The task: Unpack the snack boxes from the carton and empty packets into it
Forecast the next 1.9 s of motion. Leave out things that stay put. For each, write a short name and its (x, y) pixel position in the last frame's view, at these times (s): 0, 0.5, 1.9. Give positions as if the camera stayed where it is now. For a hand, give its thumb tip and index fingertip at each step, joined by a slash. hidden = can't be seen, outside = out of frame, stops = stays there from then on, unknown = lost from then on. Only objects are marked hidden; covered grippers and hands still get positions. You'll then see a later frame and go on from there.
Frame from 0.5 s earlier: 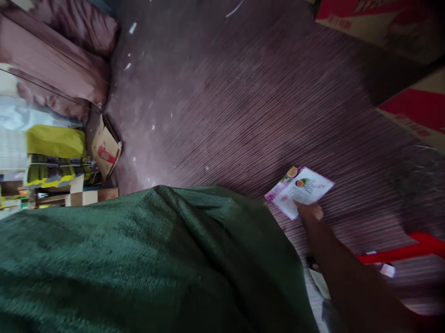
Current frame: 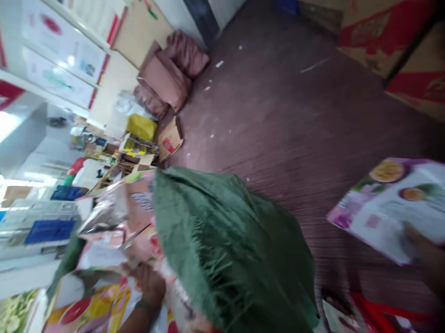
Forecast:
white and purple passion fruit packet: (283, 249) outside (125, 308)

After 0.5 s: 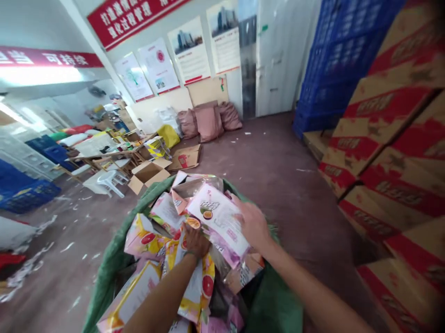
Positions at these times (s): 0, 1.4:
white and purple passion fruit packet: (218, 220) (191, 244)
yellow and white grapefruit packet: (191, 276) (180, 281)
left hand: (208, 233)/(208, 226) (179, 253)/(177, 236)
right hand: (238, 214)/(233, 195) (185, 226)/(189, 208)

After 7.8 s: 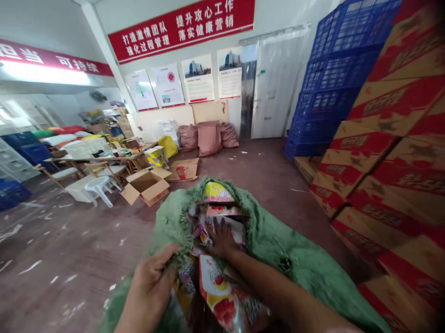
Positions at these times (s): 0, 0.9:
green woven sack: (222, 268) (222, 311)
white and purple passion fruit packet: (219, 232) (233, 227)
left hand: (175, 256)/(180, 255) (251, 295)/(241, 247)
right hand: (202, 248)/(206, 223) (306, 259)/(295, 242)

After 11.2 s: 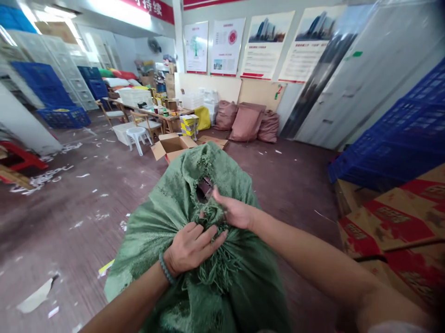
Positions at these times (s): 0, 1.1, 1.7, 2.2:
green woven sack: (198, 240) (219, 235) (211, 243) (215, 241)
left hand: (212, 238)/(225, 234) (203, 220)/(194, 213) (186, 238)/(187, 239) (175, 224)/(171, 203)
right hand: (207, 200)/(203, 221) (230, 202)/(242, 211) (220, 202)/(226, 214) (197, 221)/(192, 219)

